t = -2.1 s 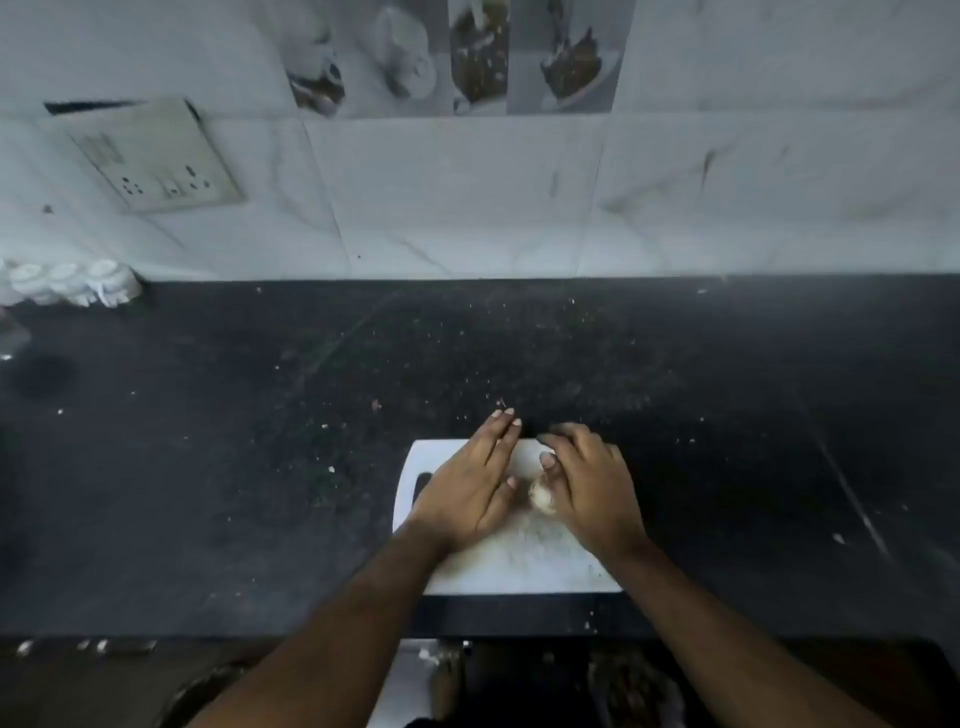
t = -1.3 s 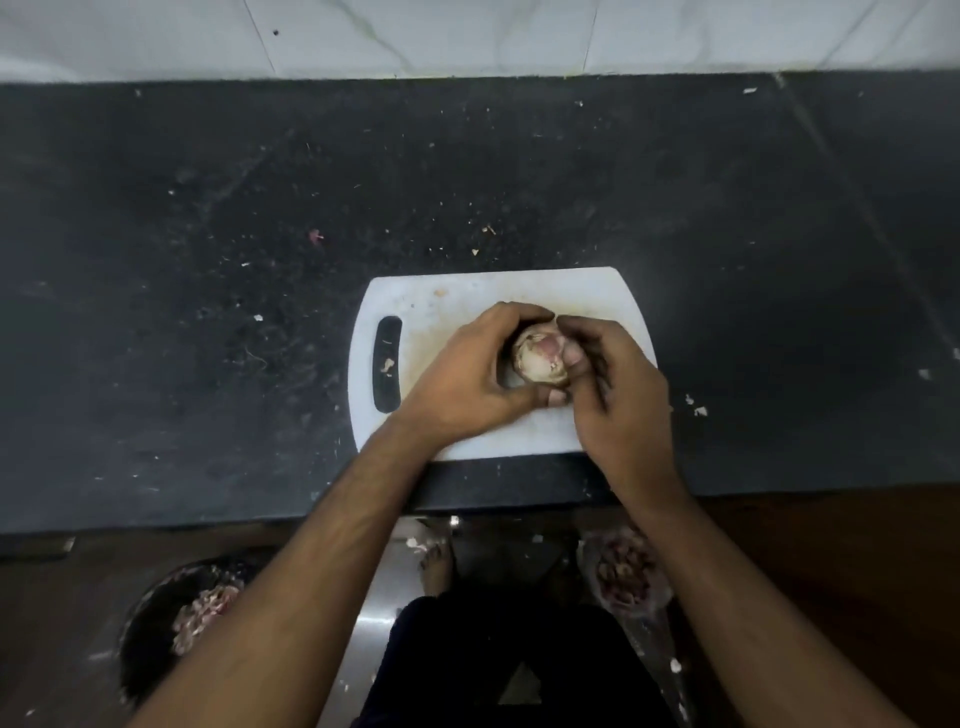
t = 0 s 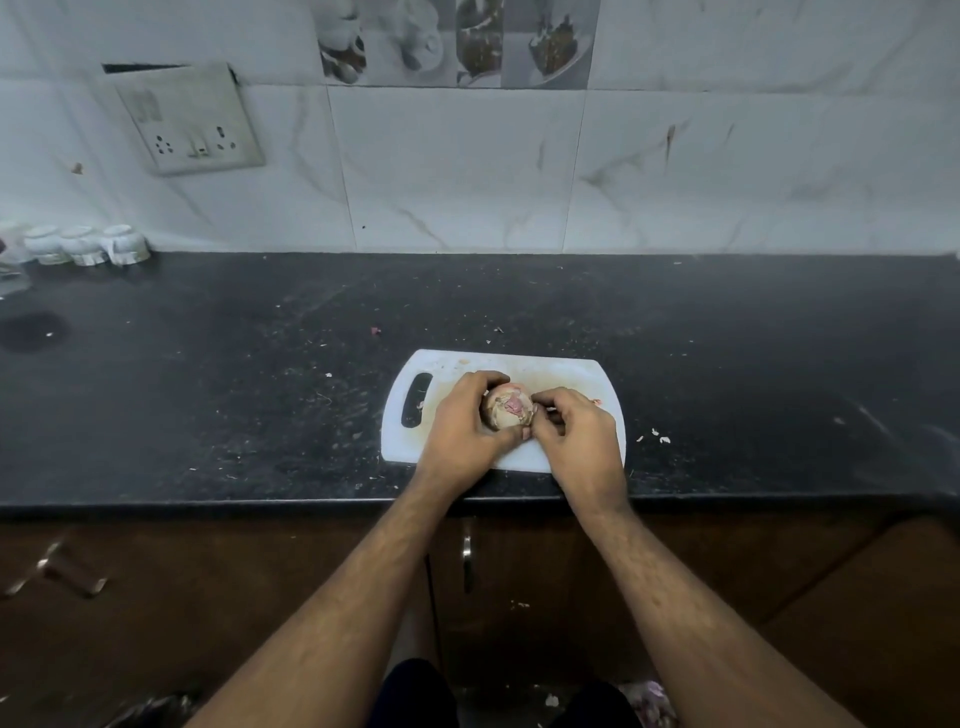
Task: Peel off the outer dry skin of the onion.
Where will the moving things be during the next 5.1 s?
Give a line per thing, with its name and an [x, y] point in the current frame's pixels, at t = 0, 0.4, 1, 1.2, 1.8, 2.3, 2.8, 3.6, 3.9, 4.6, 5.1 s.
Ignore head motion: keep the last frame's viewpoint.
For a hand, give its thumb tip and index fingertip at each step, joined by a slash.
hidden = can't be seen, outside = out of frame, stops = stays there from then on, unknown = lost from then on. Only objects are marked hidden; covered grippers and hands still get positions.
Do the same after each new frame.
left hand: [527, 429]/[504, 381] [532, 426]/[505, 386] [533, 430]/[507, 385] [527, 422]/[504, 378] [524, 426]/[501, 386] [520, 421]/[504, 376] [522, 425]/[505, 377] [510, 396]/[500, 374] [491, 390]/[507, 362] [524, 416]/[498, 383] [526, 412]/[500, 375]
right hand: [537, 409]/[532, 398] [526, 401]/[538, 404] [555, 388]/[553, 396] [535, 388]/[540, 380] [561, 389]/[564, 398] [522, 387]/[522, 394] [526, 405]/[515, 396] [561, 393]/[547, 411] [542, 396]/[529, 376] [534, 395]/[535, 366] [530, 398]/[522, 379]

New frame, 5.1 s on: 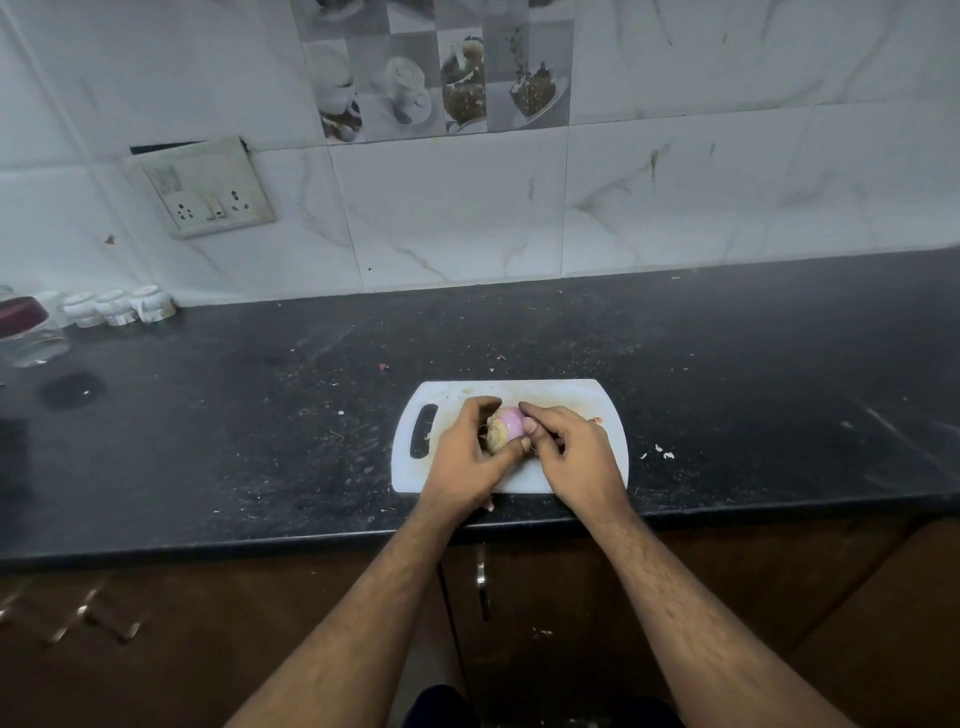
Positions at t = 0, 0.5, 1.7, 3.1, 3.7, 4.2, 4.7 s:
left hand: [527, 437]/[501, 402] [524, 423]/[503, 405] [482, 411]/[493, 394] [528, 430]/[502, 403] [536, 443]/[504, 419] [539, 460]/[516, 423] [539, 446]/[508, 426]
right hand: [530, 422]/[522, 404] [530, 421]/[521, 407] [556, 406]/[559, 415] [540, 409]/[542, 440] [516, 417]/[512, 403] [538, 416]/[531, 421] [519, 421]/[512, 414]

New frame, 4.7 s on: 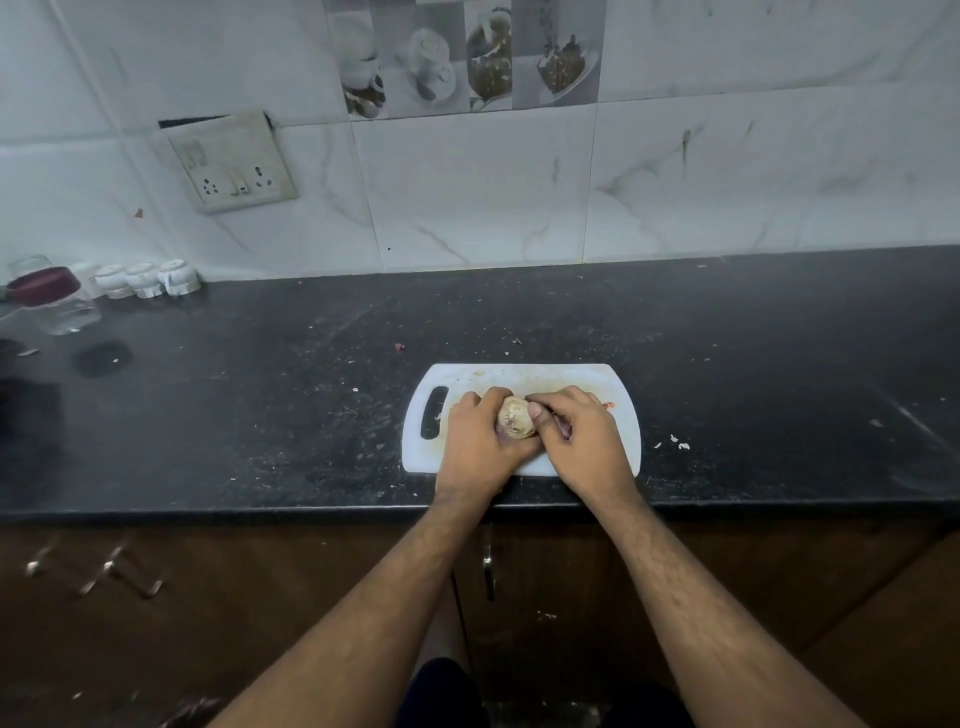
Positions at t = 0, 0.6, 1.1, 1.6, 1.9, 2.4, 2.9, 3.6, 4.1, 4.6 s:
left hand: [550, 430]/[520, 409] [549, 442]/[522, 406] [549, 439]/[522, 404] [546, 439]/[511, 400] [544, 435]/[511, 405] [538, 417]/[513, 391] [533, 420]/[515, 386] [533, 429]/[515, 390] [533, 423]/[515, 385] [536, 445]/[517, 398]
right hand: [531, 405]/[525, 398] [534, 413]/[533, 398] [552, 396]/[547, 401] [544, 393]/[547, 395] [539, 401]/[553, 419] [562, 397]/[563, 394] [540, 403]/[531, 399] [545, 409]/[535, 413] [533, 403]/[538, 406] [557, 398]/[559, 403]

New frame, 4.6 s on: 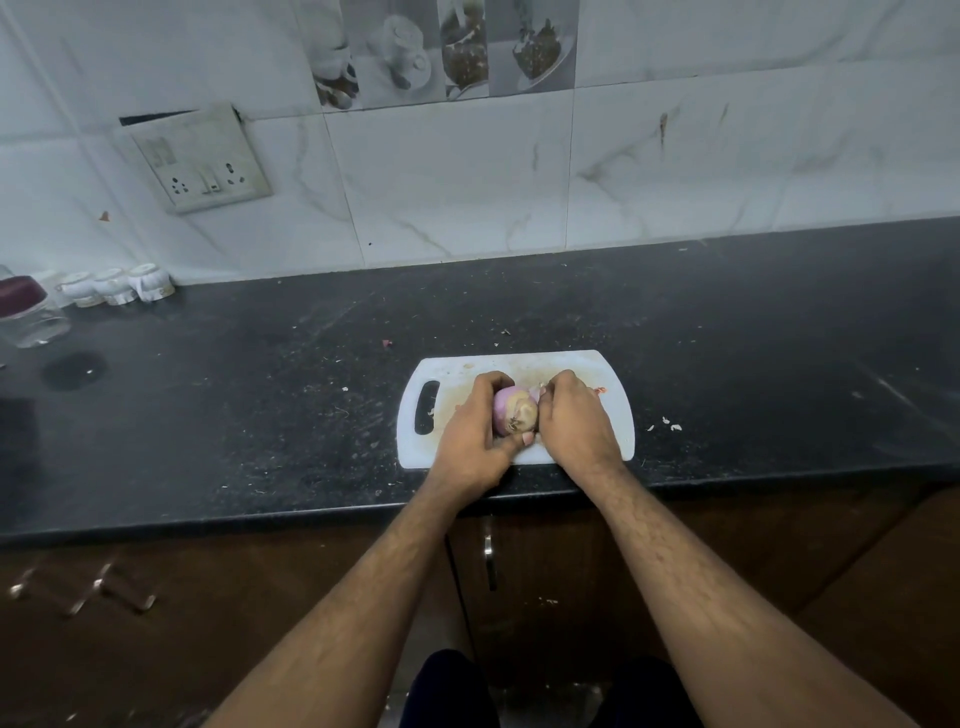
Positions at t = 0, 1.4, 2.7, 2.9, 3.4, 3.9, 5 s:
left hand: [532, 434]/[511, 389] [526, 419]/[503, 381] [518, 413]/[507, 388] [530, 416]/[512, 383] [539, 432]/[501, 383] [531, 433]/[499, 388] [539, 444]/[508, 403]
right hand: [550, 386]/[552, 392] [530, 398]/[522, 395] [532, 386]/[525, 391] [533, 393]/[530, 398] [522, 401]/[522, 392] [522, 404]/[516, 398] [533, 400]/[520, 382]

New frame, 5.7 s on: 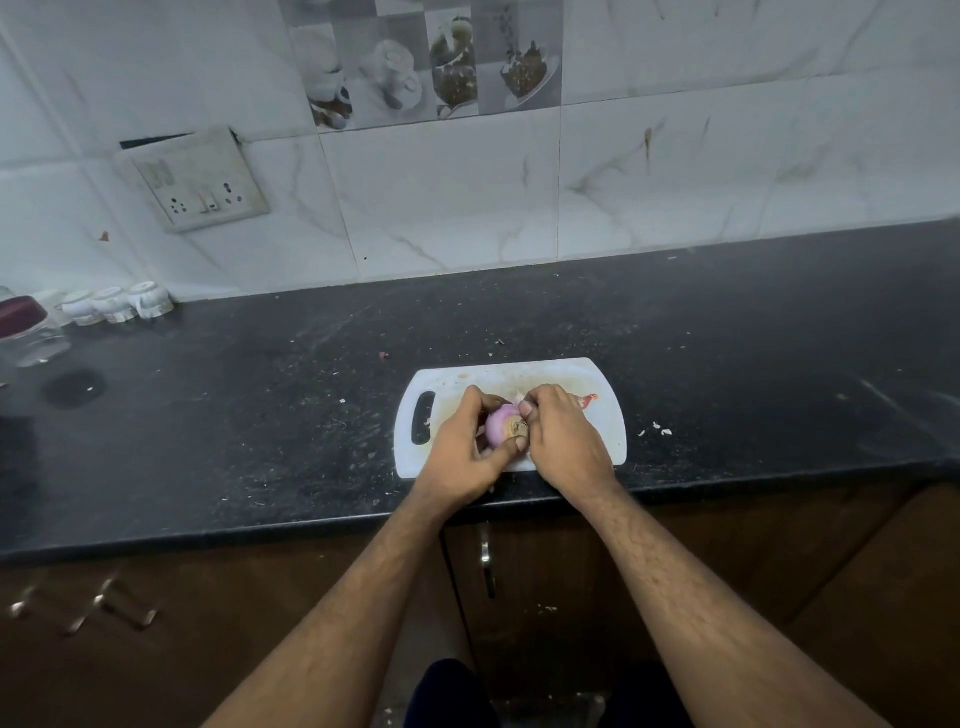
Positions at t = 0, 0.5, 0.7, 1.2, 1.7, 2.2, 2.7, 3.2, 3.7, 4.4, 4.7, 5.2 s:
right hand: [529, 401]/[527, 404] [533, 402]/[536, 405] [540, 399]/[534, 395] [527, 397]/[532, 411] [537, 393]/[530, 385] [512, 416]/[510, 411] [513, 414]/[510, 413] [522, 409]/[514, 411] [505, 420]/[508, 411] [515, 410]/[513, 413] [513, 415]/[508, 420] [517, 407]/[511, 412]

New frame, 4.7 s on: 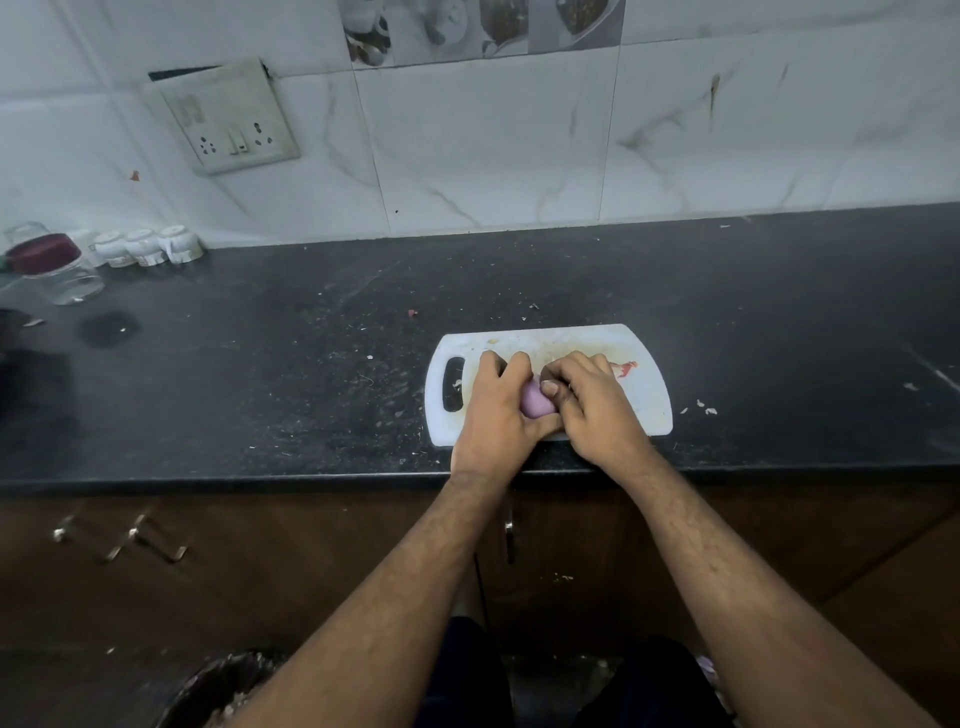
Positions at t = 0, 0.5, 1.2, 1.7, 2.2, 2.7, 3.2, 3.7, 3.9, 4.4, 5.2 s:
left hand: [565, 405]/[526, 393] [573, 413]/[533, 376] [571, 393]/[540, 369] [569, 404]/[538, 366] [561, 420]/[528, 375] [561, 414]/[529, 374] [549, 386]/[538, 354] [552, 404]/[538, 367] [553, 409]/[537, 368] [550, 404]/[539, 368] [554, 401]/[529, 374]
right hand: [549, 382]/[543, 387] [554, 374]/[547, 379] [584, 357]/[579, 363] [563, 368]/[555, 356] [564, 379]/[551, 375] [550, 381]/[550, 373] [572, 370]/[559, 368] [561, 376]/[558, 382] [561, 378]/[554, 381] [561, 373]/[552, 381] [546, 369]/[545, 367]

